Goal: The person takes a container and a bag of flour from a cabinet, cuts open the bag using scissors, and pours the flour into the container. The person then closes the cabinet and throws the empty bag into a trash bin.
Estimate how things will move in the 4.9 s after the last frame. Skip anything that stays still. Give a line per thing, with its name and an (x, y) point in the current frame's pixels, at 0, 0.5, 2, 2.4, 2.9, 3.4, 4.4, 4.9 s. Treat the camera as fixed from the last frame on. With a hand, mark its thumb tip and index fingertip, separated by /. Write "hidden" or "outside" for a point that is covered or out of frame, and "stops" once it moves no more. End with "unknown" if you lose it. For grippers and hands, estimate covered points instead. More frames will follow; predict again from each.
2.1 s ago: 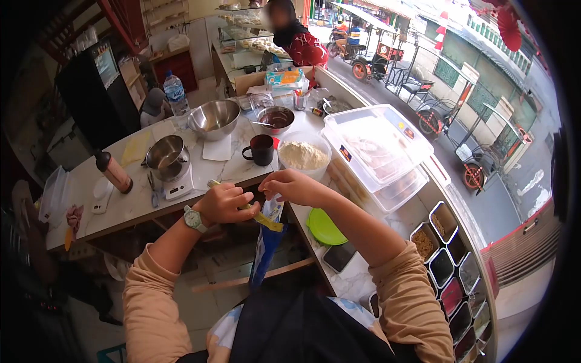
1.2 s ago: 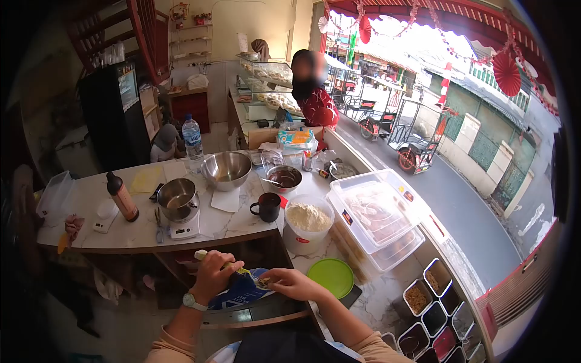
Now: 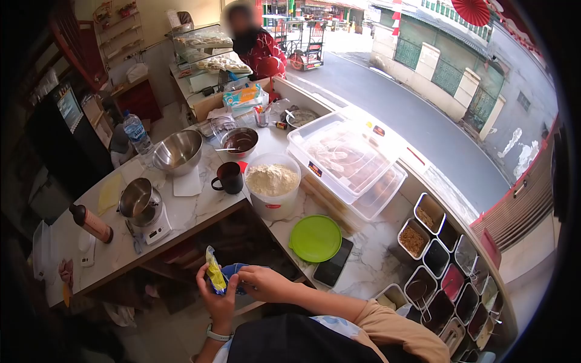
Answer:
blue flour bag: (229, 275) (238, 266) (228, 271) (224, 271) (206, 273) (201, 274) (223, 279) (215, 270)
left hand: (235, 278)/(209, 264) (233, 274)/(216, 259) (223, 276)/(209, 266) (216, 274)/(202, 265) (184, 271)/(170, 261) (167, 258)/(148, 235) (180, 251)/(160, 231) (169, 259)/(168, 249)
right hand: (245, 287)/(236, 280) (258, 270)/(253, 251) (242, 282)/(234, 275) (243, 284)/(239, 278) (248, 273)/(254, 273) (262, 253)/(259, 252) (255, 259)/(243, 273) (267, 249)/(257, 254)

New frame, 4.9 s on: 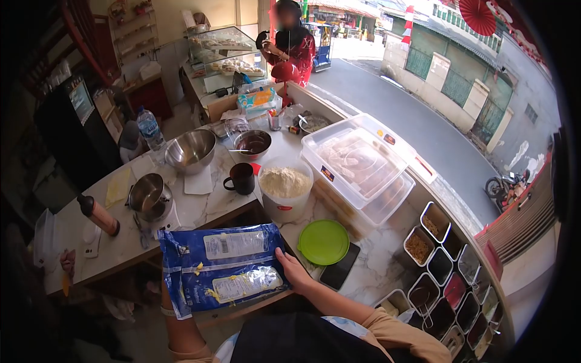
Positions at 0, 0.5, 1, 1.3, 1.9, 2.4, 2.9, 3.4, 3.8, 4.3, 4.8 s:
blue flour bag: (225, 267) (227, 273) (211, 272) (185, 258) (222, 266) (223, 275) (220, 256) (264, 211) (323, 162) (332, 134) (302, 124)
left hand: (180, 254)/(179, 244) (170, 253)/(181, 247) (182, 255)/(178, 248) (189, 254)/(184, 248) (193, 251)/(187, 245) (201, 261)/(196, 258) (207, 244)/(200, 215) (215, 164)/(233, 150) (262, 138)/(272, 146) (276, 147)/(277, 144) (261, 164)/(255, 160)
right hand: (277, 249)/(267, 254) (277, 255)/(269, 263) (266, 263)/(266, 254) (255, 308)/(242, 286) outside (259, 283)/(246, 260) (265, 242)/(259, 244) (330, 209)/(312, 214) (383, 161)/(369, 168) (375, 111)/(371, 121) (318, 100)/(326, 96)

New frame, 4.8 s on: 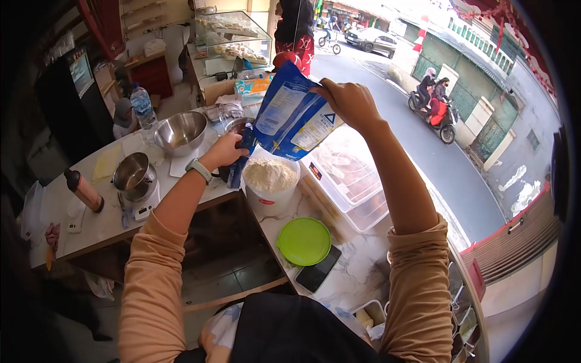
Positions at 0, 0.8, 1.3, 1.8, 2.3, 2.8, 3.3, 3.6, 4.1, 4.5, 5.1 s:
blue flour bag: (293, 116) (273, 119) (279, 120) (271, 120) (163, 137) (122, 187) (133, 198) (187, 226) (204, 240) (217, 269) (216, 273)
left hand: (247, 154)/(242, 149) (231, 163)/(233, 158) (231, 157)/(230, 152) (188, 135)/(190, 128) (78, 131)/(86, 120) (63, 160)/(66, 157) (105, 171)/(104, 170) (169, 204)/(169, 200) (186, 221)/(191, 214) (200, 253)/(204, 249) (201, 269)/(201, 265)
right hand: (313, 92)/(322, 89) (283, 94)/(300, 87) (316, 99)/(327, 98) (343, 114)/(344, 115) (239, 133)/(262, 138) (193, 163)/(213, 125) (171, 163)/(182, 112) (194, 210)/(191, 178) (205, 222)/(205, 206) (216, 256)/(219, 251) (232, 274)/(232, 269)

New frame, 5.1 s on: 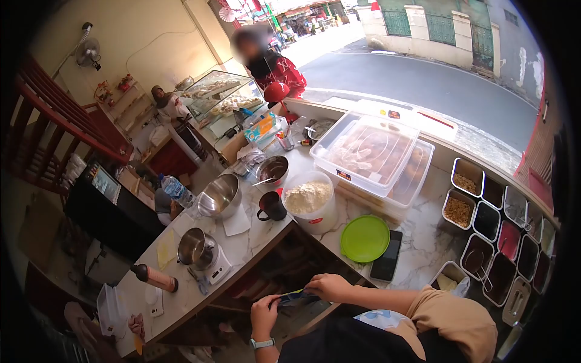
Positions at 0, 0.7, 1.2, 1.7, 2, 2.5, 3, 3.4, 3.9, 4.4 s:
blue flour bag: (294, 298) (295, 301) (299, 300) (300, 303) (298, 306) (300, 304) (305, 305) (304, 300) stops
left hand: (279, 300)/(278, 297) (289, 297)/(289, 295) (295, 301)/(294, 297) (294, 300)/(295, 299) (291, 303)/(292, 301) (296, 301)/(296, 300) (302, 300)/(302, 300) (301, 298)/(302, 298) stops

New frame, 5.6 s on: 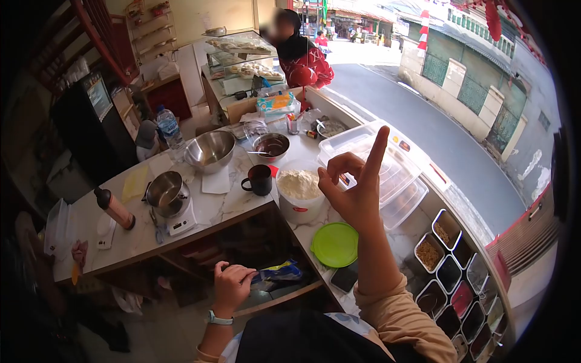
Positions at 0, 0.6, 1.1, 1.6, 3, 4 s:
blue flour bag: (278, 272) (277, 270) (277, 272) (263, 278) (269, 293) (278, 291)
left hand: (254, 274)/(253, 273) (256, 271)/(256, 270) (258, 272)/(257, 272) (260, 274)/(259, 272) (269, 283)/(267, 283) (273, 282)/(273, 282)
right hand: (324, 173)/(378, 124) (334, 172)/(381, 121) (283, 247)/(267, 212) (270, 272)/(273, 268) (273, 285)/(274, 280) (282, 283)/(284, 281)

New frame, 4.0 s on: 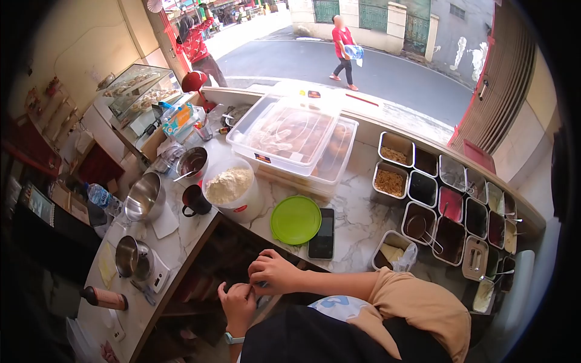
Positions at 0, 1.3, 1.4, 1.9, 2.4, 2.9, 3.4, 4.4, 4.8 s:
blue flour bag: (261, 295) (264, 307) (262, 314) (286, 336) (259, 343) (166, 351) (190, 347) (177, 357) hidden
wooden cabinet door: (266, 310) (266, 310) (266, 310) (266, 310) (266, 310) (274, 318) (310, 323) outside hidden
left hand: (252, 289)/(252, 288) (250, 304)/(254, 301) (243, 310)/(245, 306) (258, 348)/(254, 342) (197, 347)/(193, 338) (134, 355)/(129, 350) (160, 356)/(157, 350) outside unknown
right hand: (257, 287)/(258, 284) (275, 301)/(271, 294) (280, 308)/(274, 298) (358, 339)/(358, 334) (354, 360)/(360, 354) (225, 330)/(228, 318) (290, 351)/(290, 342) (193, 351)/(191, 347) unknown

